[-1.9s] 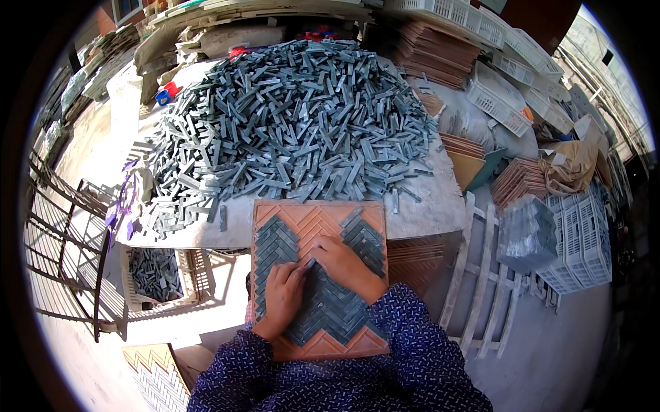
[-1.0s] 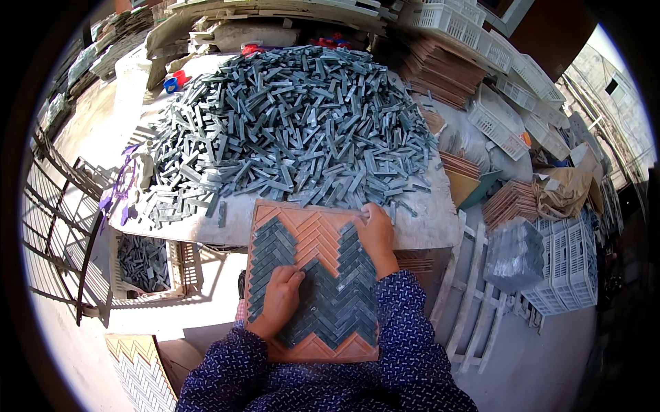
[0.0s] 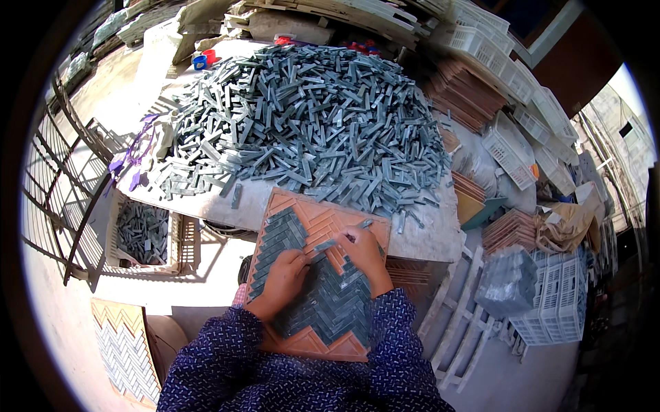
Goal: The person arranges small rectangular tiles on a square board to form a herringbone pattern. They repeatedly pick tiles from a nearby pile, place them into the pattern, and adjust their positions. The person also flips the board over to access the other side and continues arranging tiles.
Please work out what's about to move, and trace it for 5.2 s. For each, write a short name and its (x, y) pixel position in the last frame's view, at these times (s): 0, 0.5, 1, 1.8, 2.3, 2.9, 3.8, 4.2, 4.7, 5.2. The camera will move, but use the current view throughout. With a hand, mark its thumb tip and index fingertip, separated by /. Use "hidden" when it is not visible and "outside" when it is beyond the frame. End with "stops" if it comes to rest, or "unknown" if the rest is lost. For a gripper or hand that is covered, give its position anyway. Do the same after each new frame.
left hand: (306, 268)/(310, 260) (301, 265)/(304, 254) (299, 274)/(304, 262) (311, 283)/(310, 245) (317, 300)/(306, 261) unknown
right hand: (335, 237)/(337, 238) (326, 244)/(331, 242) (359, 314)/(361, 308) (358, 318)/(362, 312) (357, 317)/(359, 311) (343, 304)/(344, 298) (324, 260)/(332, 251) (321, 260)/(329, 251) (325, 259)/(330, 252) (327, 260)/(330, 256)

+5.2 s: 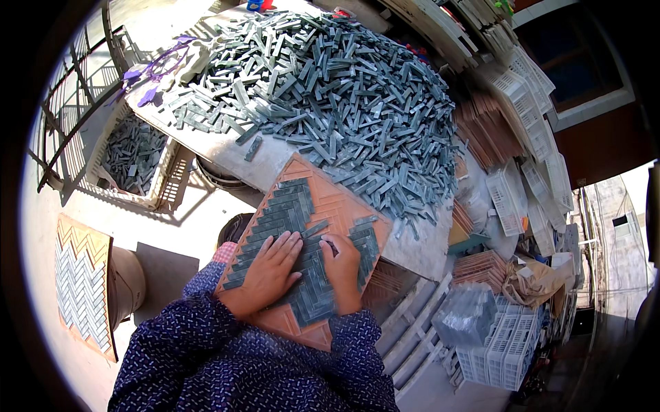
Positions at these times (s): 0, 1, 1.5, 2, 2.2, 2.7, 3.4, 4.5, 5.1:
small gray rectangular tile: hidden hidden (365, 192) (325, 224) (323, 224) (320, 224) hidden hidden hidden
left hand: (298, 276)/(299, 242) (309, 266)/(314, 227) (310, 268)/(313, 230) (312, 267)/(311, 227) (311, 266)/(311, 227) (311, 267)/(310, 228) (313, 267)/(316, 232) (314, 251)/(316, 213) (313, 249)/(313, 215)
right hand: (322, 243)/(326, 239) (319, 231)/(321, 224) (356, 192)/(371, 193) (338, 225)/(337, 216) (336, 226)/(335, 217) (330, 227)/(331, 216) (351, 206)/(351, 199) (338, 192)/(343, 192) (356, 196)/(356, 194)

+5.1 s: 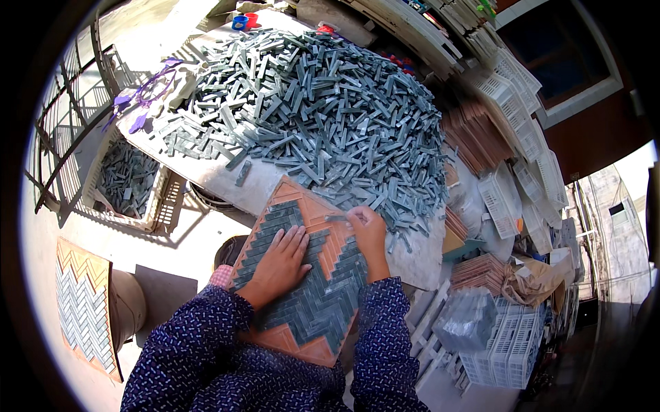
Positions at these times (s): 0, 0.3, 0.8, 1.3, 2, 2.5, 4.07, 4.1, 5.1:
small gray rectangular tile: (336, 218) (326, 227) (326, 225) (326, 225) (326, 225) hidden hidden hidden hidden
small gray rectangular tile: hidden hidden (360, 216) (335, 248) (319, 257) hidden hidden hidden hidden
left hand: (309, 268)/(307, 235) (309, 267)/(308, 235) (314, 263)/(315, 227) (312, 263)/(312, 228) (308, 261)/(313, 227) (310, 257)/(317, 251) (316, 235)/(321, 231) (310, 237)/(315, 235) (346, 198)/(345, 187)
right hand: (348, 214)/(348, 212) (334, 219)/(335, 218) (351, 216)/(360, 212) (338, 253)/(342, 250) (320, 270)/(323, 265) (337, 287)/(344, 282) (332, 310)/(335, 308) stops

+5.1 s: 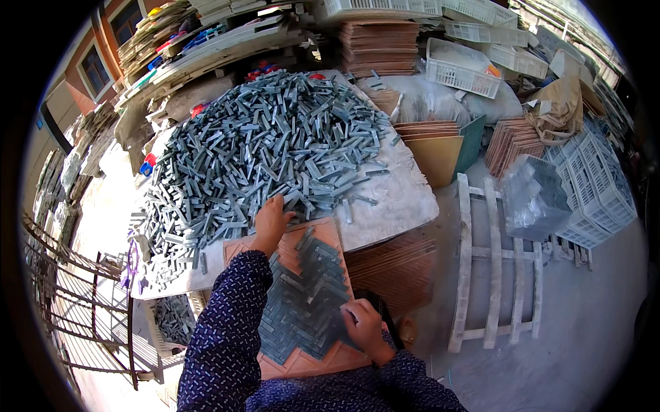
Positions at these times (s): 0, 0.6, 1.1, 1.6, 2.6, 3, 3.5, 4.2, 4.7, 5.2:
small gray rectangular tile: (288, 207) (288, 262) (291, 262) hidden hidden hidden hidden hidden hidden hidden
small gray rectangular tile: hidden hidden hidden (293, 208) (295, 257) (295, 257) hidden hidden hidden hidden
left hand: (291, 212)/(282, 205) (281, 261)/(284, 258) (288, 256)/(291, 252) (291, 215)/(294, 212) (285, 255)/(297, 254) (293, 266)/(290, 238) (315, 291)/(298, 257) (326, 309)/(309, 273) (299, 297)/(280, 266) (302, 295)/(283, 266)
right hand: (344, 309)/(344, 306) (345, 308)/(344, 305) (346, 311)/(346, 307) (344, 311)/(345, 307) (347, 309)/(347, 307) (348, 310)/(348, 307) (351, 309)/(350, 306) (354, 308)/(353, 304) (342, 281)/(341, 272) (319, 239)/(320, 218)

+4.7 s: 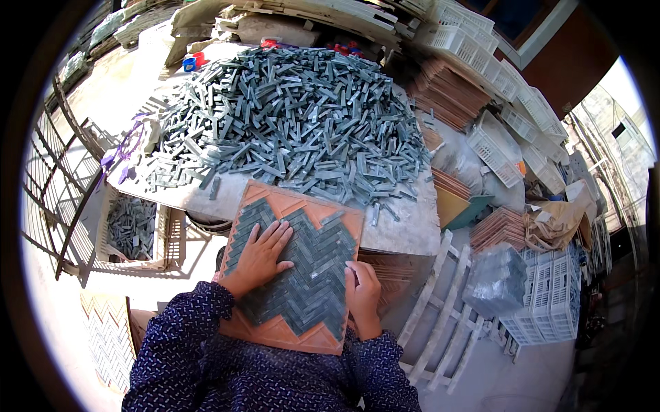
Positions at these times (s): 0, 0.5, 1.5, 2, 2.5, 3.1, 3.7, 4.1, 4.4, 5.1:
orange herringbone board with gray tiles: (291, 267) (291, 267) (290, 268) (287, 277) (290, 276) (288, 278) (287, 279) (284, 280) (286, 280) (282, 276)
left hand: (293, 267)/(289, 231) (298, 267)/(294, 232) (255, 298)/(252, 262) (224, 296)/(225, 275) (260, 299)/(255, 262) (257, 300)/(252, 263) (255, 299)/(251, 262) unknown
right hand: (346, 270)/(349, 263) (333, 224)/(343, 207) (357, 290)/(366, 280) (347, 314)/(343, 305) (311, 296)/(337, 268) (351, 263)/(344, 265) (351, 266)/(340, 266) (343, 266)/(338, 267) (338, 319)/(332, 312) (341, 322)/(337, 312)

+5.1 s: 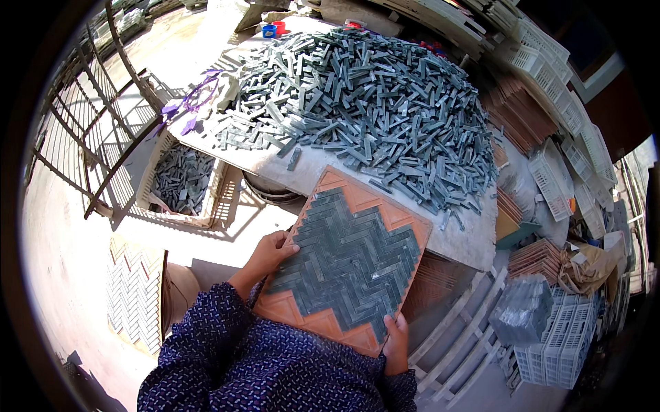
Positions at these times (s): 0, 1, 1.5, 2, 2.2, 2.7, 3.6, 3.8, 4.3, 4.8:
empty orange herringbone board: hidden hidden (406, 291) (412, 301) (413, 301) (413, 304) (468, 337) (491, 336) (513, 321) (526, 269)
left hand: (294, 243)/(294, 238) (284, 231)/(293, 237) (274, 228)/(282, 233) (276, 227)/(281, 228) (275, 227)/(282, 229) (280, 227)/(287, 233) (287, 229)/(290, 238) (289, 229)/(292, 238) (279, 232)/(283, 229) (388, 246)/(391, 209)
right hand: (386, 316)/(384, 305) (409, 291)/(404, 288) (408, 271)/(394, 276) (406, 276)/(406, 290) (407, 279)/(409, 296) (410, 282)/(409, 287) (481, 385)/(481, 373) (493, 389)/(491, 368) (509, 382)/(512, 359) (503, 378)/(522, 355)

